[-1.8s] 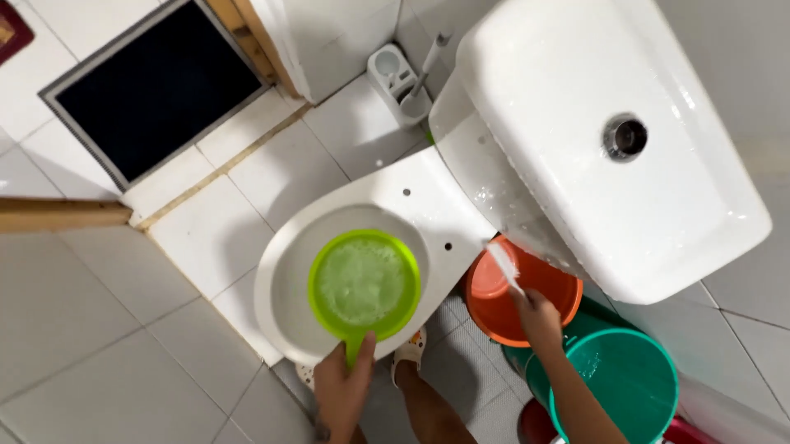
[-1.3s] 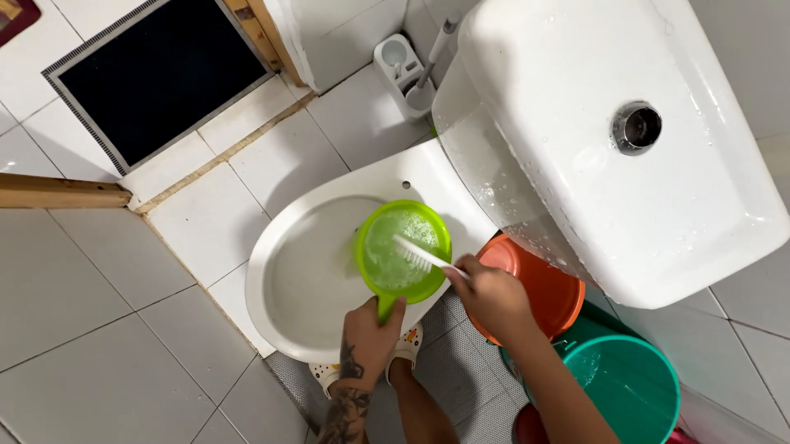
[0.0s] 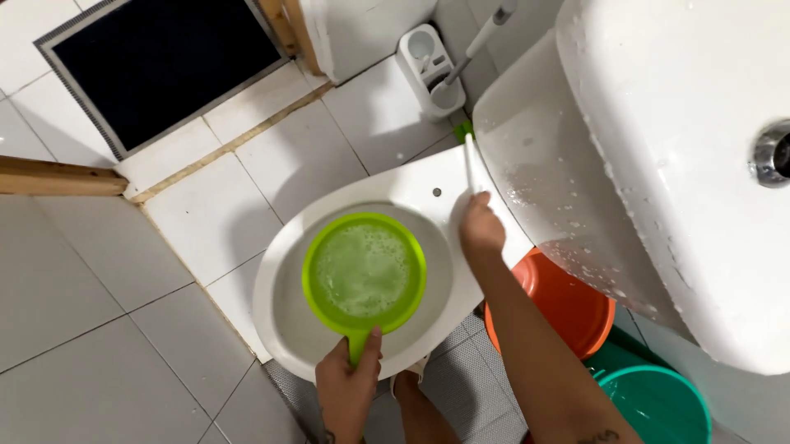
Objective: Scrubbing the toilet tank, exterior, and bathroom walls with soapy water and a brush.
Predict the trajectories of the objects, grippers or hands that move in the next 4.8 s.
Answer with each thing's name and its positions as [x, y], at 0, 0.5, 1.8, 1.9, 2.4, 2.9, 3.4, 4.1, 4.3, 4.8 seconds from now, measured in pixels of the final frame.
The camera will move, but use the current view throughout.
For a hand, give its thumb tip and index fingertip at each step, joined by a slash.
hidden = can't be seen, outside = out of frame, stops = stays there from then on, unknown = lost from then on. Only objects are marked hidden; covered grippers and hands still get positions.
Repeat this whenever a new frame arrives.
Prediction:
lime green plastic dipper: [364, 276] [365, 299] [320, 346] [304, 344] [232, 383] [197, 418] outside [234, 435] [241, 429] outside
white scrub brush: [472, 173] [500, 233] [428, 189] [391, 196] [301, 268] [274, 281] [315, 347] [446, 294] [448, 270] [297, 340]
left hand: [372, 329]/[376, 356] [372, 357]/[370, 379] [328, 407]/[325, 419] [312, 410]/[312, 427] outside outside outside outside outside outside
right hand: [459, 211]/[472, 200] [502, 270]/[504, 274] [413, 219]/[419, 225] [400, 223]/[405, 235] [329, 283]/[325, 264] [309, 302]/[306, 283] [325, 366]/[335, 375] [470, 335]/[463, 322] [479, 322]/[481, 309] [292, 382]/[294, 375]

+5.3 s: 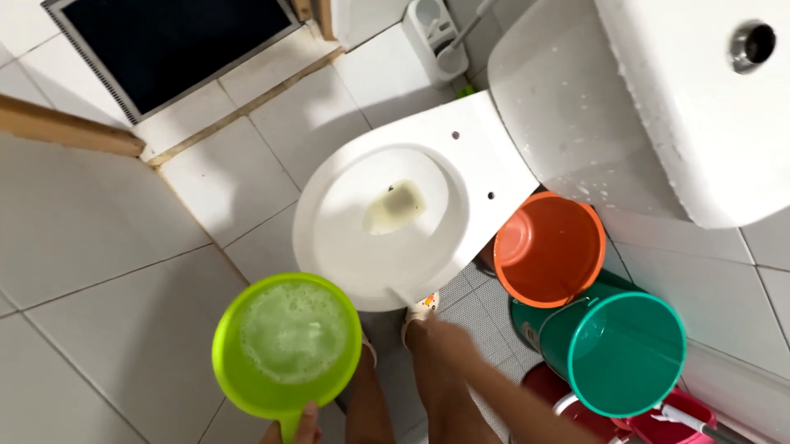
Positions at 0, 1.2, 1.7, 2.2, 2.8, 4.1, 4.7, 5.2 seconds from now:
lime green plastic dipper: [288, 347] [685, 203] outside outside outside outside outside outside
white scrub brush: [409, 305] outside outside outside outside outside outside outside
left hand: [311, 401]/[311, 395] [662, 310]/[609, 296] outside outside outside outside outside outside
right hand: [438, 323]/[437, 310] outside outside outside outside outside outside outside

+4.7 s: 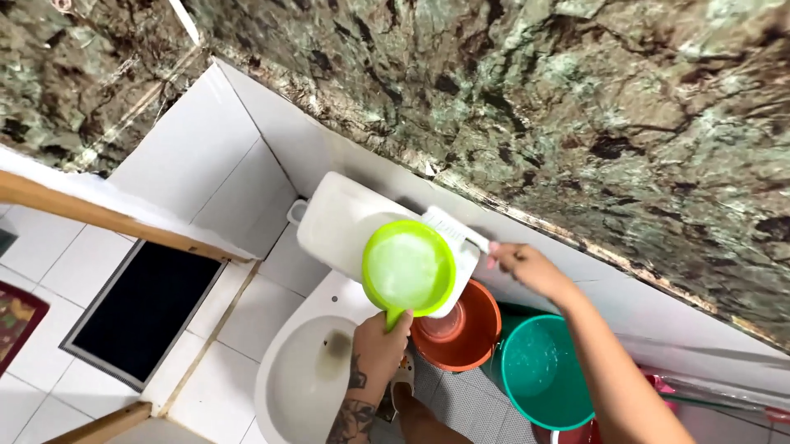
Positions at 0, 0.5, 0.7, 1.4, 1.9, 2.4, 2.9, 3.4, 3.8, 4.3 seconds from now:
lime green plastic dipper: [409, 271] [382, 249] stops
white scrub brush: [463, 233] [438, 215] [465, 237] [466, 232] [470, 231] [468, 235] [453, 219] [443, 212] [465, 231] [441, 209]
left hand: [409, 311]/[406, 333] [387, 290]/[387, 314] [383, 283]/[385, 306] [382, 288]/[382, 310] stops
right hand: [490, 250]/[487, 265] [461, 226]/[459, 217] [485, 252]/[486, 249] [487, 243]/[486, 233] [495, 244]/[492, 235] [493, 248]/[492, 240] [480, 239]/[476, 232] [468, 228]/[466, 225] [486, 238]/[485, 235] [469, 230]/[465, 225]

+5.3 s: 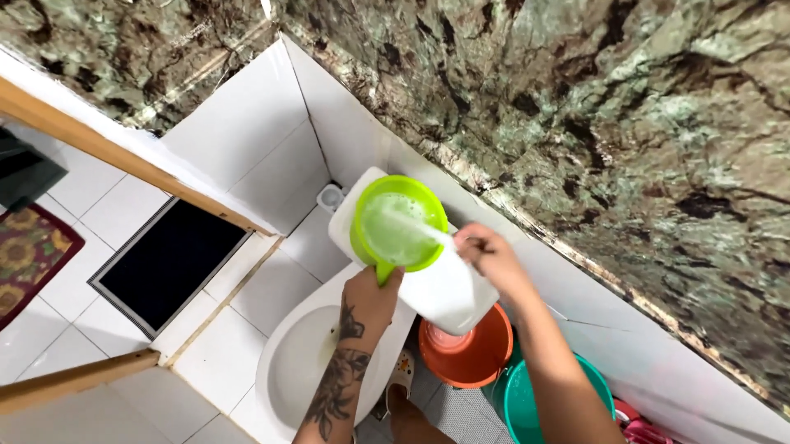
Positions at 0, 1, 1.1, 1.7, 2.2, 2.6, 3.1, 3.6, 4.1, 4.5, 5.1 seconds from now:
lime green plastic dipper: [399, 226] [370, 226] [369, 222] [362, 226] [363, 234] [364, 234] [364, 233] [364, 231] [367, 235] [393, 243] [464, 317]
white scrub brush: [426, 229] [441, 214] [423, 185] [392, 169] [407, 192] [417, 198] [418, 196] [460, 209] [507, 249] [512, 258] [477, 323]
left hand: [402, 271]/[389, 290] [377, 262]/[375, 284] [376, 265]/[375, 286] [374, 272]/[373, 293] [373, 274]/[372, 292] [372, 275]/[371, 294] [374, 274]/[372, 293] [374, 275]/[369, 295] [377, 275]/[373, 297] [400, 292]/[398, 316] [453, 365]/[436, 368]
right hand: [464, 247]/[461, 243] [454, 224]/[454, 218] [451, 218]/[449, 208] [426, 206]/[417, 188] [437, 211]/[420, 189] [431, 213]/[419, 197] [435, 213]/[430, 201] [502, 255]/[480, 222] [549, 298]/[524, 259] [540, 290]/[528, 263] [509, 351]/[498, 324]

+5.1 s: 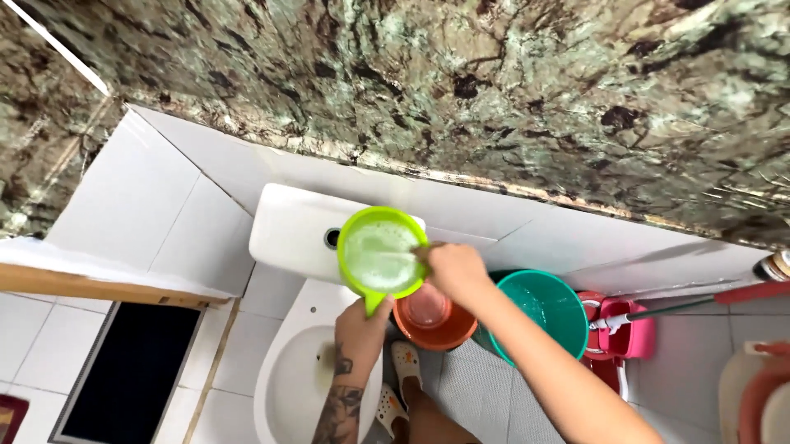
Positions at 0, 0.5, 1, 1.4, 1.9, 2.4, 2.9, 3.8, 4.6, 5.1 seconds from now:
lime green plastic dipper: [383, 254] [374, 232] [381, 241] [382, 244] [381, 242] [383, 240] [430, 254] [524, 261] [487, 258] [469, 254]
white scrub brush: [397, 255] [516, 194] [517, 196] [410, 168] [492, 184] [497, 186] [515, 189] [537, 263] [497, 189] [533, 198]
left hand: [388, 294]/[380, 307] [389, 267]/[392, 287] [397, 271]/[400, 291] [401, 273]/[405, 296] [401, 271]/[402, 292] [404, 270]/[406, 291] [445, 288]/[445, 311] [535, 298]/[513, 311] [496, 295]/[489, 319] [476, 291]/[467, 314]
right hand: [429, 263]/[414, 248] [526, 210]/[521, 197] [529, 209]/[524, 202] [449, 186]/[445, 177] [528, 202]/[527, 194] [533, 204]/[534, 196] [553, 205]/[551, 197] [566, 261]/[569, 257] [528, 199]/[529, 193] [559, 214]/[562, 208]

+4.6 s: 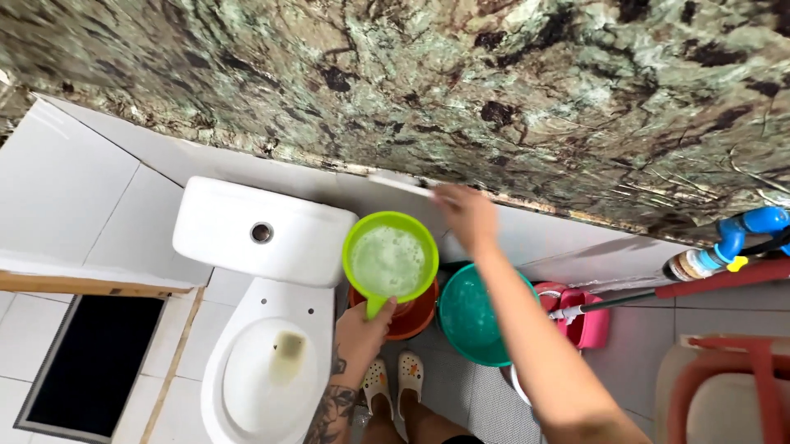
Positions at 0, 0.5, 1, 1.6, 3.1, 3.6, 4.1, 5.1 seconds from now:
lime green plastic dipper: [390, 259] [373, 255] [386, 262] [345, 241] [362, 242] [428, 250] [443, 252] [452, 252]
white scrub brush: [406, 187] [450, 196] [587, 255] [499, 198] [610, 231] [600, 226] [553, 231] [490, 197]
left hand: [394, 298]/[390, 322] [375, 293]/[368, 317] [383, 298]/[374, 321] [347, 283]/[342, 307] [361, 284]/[353, 310] [430, 295]/[423, 320] [442, 295]/[437, 321] [456, 292]/[447, 312]
right hand: [437, 198]/[440, 191] [475, 212]/[480, 206] [557, 262]/[552, 261] [494, 192]/[477, 199] [575, 211]/[555, 215] [579, 215]/[562, 218] [536, 247]/[527, 255] [522, 212]/[526, 205]

